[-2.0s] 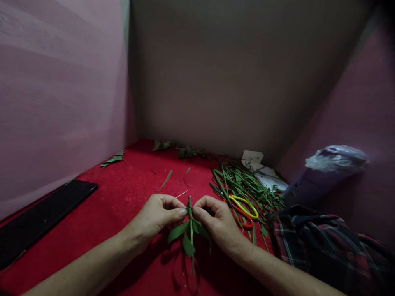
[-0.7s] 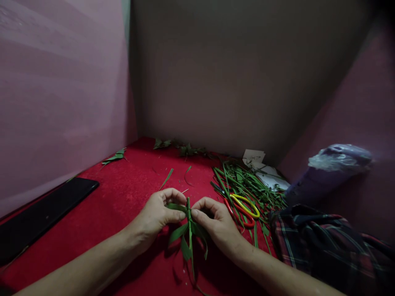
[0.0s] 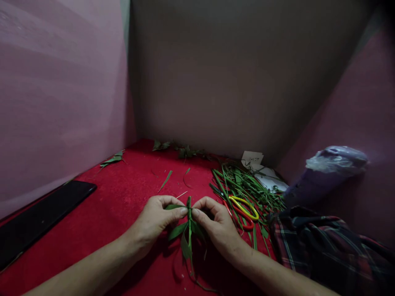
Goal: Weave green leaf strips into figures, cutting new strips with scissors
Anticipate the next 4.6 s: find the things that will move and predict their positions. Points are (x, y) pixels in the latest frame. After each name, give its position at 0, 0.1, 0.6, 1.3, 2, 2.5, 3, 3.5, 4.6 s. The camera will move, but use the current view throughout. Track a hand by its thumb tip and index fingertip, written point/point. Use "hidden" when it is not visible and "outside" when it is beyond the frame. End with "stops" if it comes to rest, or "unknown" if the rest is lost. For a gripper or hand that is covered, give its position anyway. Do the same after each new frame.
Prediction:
woven green leaf figure: (189, 225) (190, 225) (190, 226) (189, 223) (210, 200) (209, 194) (206, 190) (207, 190) (208, 193)
left hand: (191, 209)/(184, 214) (191, 210)/(184, 214) (191, 212)/(183, 213) (190, 213)/(188, 200) (210, 194)/(212, 187) (211, 187)/(206, 190) (208, 185)/(204, 188) (208, 184)/(208, 189) (212, 183)/(208, 189)
right hand: (192, 211)/(196, 216) (192, 211)/(196, 216) (192, 209)/(196, 215) (192, 213)/(193, 215) (214, 185)/(214, 182) (218, 175)/(219, 175) (209, 184)/(213, 190) (212, 183)/(217, 190) (213, 189)/(214, 196)

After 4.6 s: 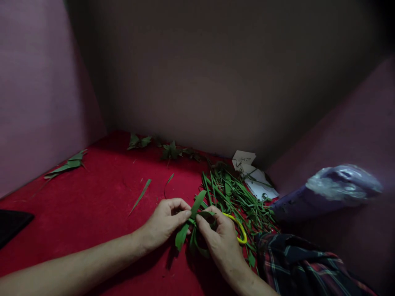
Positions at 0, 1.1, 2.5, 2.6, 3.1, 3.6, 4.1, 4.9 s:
left hand: (196, 213)/(192, 216) (194, 211)/(188, 213) (194, 214)/(191, 216) (193, 213)/(189, 215) (195, 214)/(190, 217) (194, 212)/(192, 217) (195, 216)/(191, 216) (195, 222)/(191, 215)
right hand: (198, 215)/(199, 224) (197, 218)/(194, 218) (194, 216)/(193, 219) (191, 222)/(192, 221) (192, 219)/(195, 221) (196, 216)/(194, 219) (194, 217)/(201, 225) (192, 218)/(201, 226)

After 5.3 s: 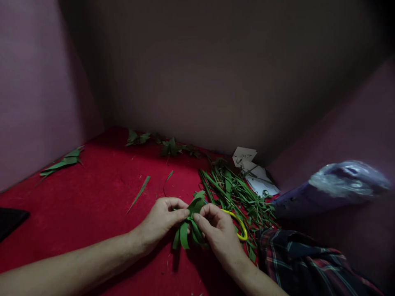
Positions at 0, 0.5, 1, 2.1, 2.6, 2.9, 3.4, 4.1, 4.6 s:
left hand: (194, 211)/(190, 214) (193, 213)/(185, 213) (194, 211)/(186, 214) (193, 207)/(191, 216) (197, 216)/(191, 218) (196, 223)/(190, 220) (196, 224)/(190, 221) (194, 212)/(191, 217) (197, 215)/(190, 219)
right hand: (193, 213)/(201, 222) (193, 215)/(200, 222) (194, 214)/(201, 222) (196, 212)/(201, 219) (195, 213)/(193, 214) (194, 214)/(193, 217) (194, 214)/(196, 221) (196, 212)/(200, 221) (194, 213)/(195, 219)

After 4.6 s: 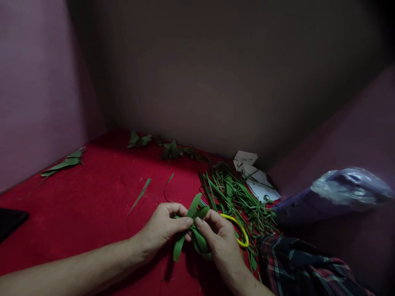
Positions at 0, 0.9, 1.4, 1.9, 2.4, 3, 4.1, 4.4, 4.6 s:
woven green leaf figure: (194, 225) (193, 224) (194, 225) (194, 227) (190, 223) (188, 225) (192, 229) (192, 229) (194, 234)
left hand: (198, 220)/(190, 224) (195, 215)/(192, 222) (195, 218)/(191, 221) (197, 221)/(191, 226) (194, 216)/(187, 221) (192, 219)/(188, 223) (193, 224)/(186, 224) (194, 226)/(187, 226) (198, 232)/(188, 233)
right hand: (195, 217)/(196, 224) (198, 215)/(203, 226) (198, 216)/(203, 226) (198, 217)/(203, 228) (197, 218)/(197, 226) (190, 230)/(197, 230) (197, 220)/(202, 232) (196, 223)/(196, 225) (196, 224)/(203, 233)

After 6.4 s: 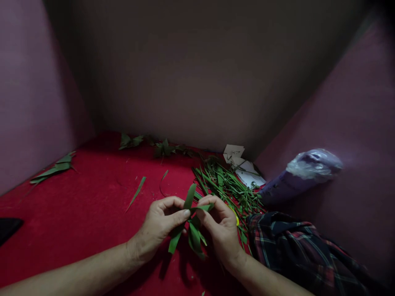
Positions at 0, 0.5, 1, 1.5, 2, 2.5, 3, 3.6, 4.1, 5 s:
woven green leaf figure: (191, 220) (190, 220) (190, 221) (190, 223) (187, 225) (188, 225) (188, 220) (191, 218) (194, 214) (192, 201)
left hand: (192, 212)/(189, 214) (192, 210)/(188, 218) (190, 206)/(189, 217) (194, 212)/(189, 215) (189, 209)/(188, 218) (191, 212)/(189, 217) (190, 207)/(189, 210) (190, 206)/(187, 207) (195, 215)/(190, 200) (189, 208)/(189, 213)
right hand: (199, 209)/(201, 210) (201, 204)/(205, 211) (200, 205)/(203, 214) (197, 209)/(202, 214) (197, 206)/(199, 218) (203, 203)/(200, 209) (200, 200)/(196, 203) (197, 204)/(198, 207) (201, 199)/(200, 202) (195, 206)/(197, 200)

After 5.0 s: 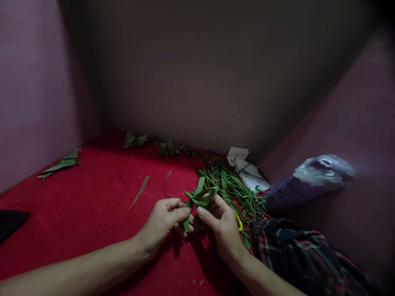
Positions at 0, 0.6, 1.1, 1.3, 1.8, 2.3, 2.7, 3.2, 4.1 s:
woven green leaf figure: (196, 202) (199, 200) (200, 204) (198, 215) (196, 225) (194, 226) (196, 224) (200, 212) (196, 208)
left hand: (193, 209)/(192, 215) (194, 209)/(186, 213) (193, 211)/(187, 211) (194, 214)/(188, 213) (196, 218)/(191, 212) (196, 218)/(191, 213) (195, 219)/(191, 213) (198, 217)/(189, 216) (196, 209)/(191, 216)
right hand: (199, 208)/(201, 202) (199, 210)/(203, 201) (201, 211)/(205, 208) (205, 218)/(208, 214) (206, 224)/(207, 231) (206, 226)/(202, 223) (204, 225)/(202, 221) (205, 219)/(204, 213) (198, 205)/(199, 207)

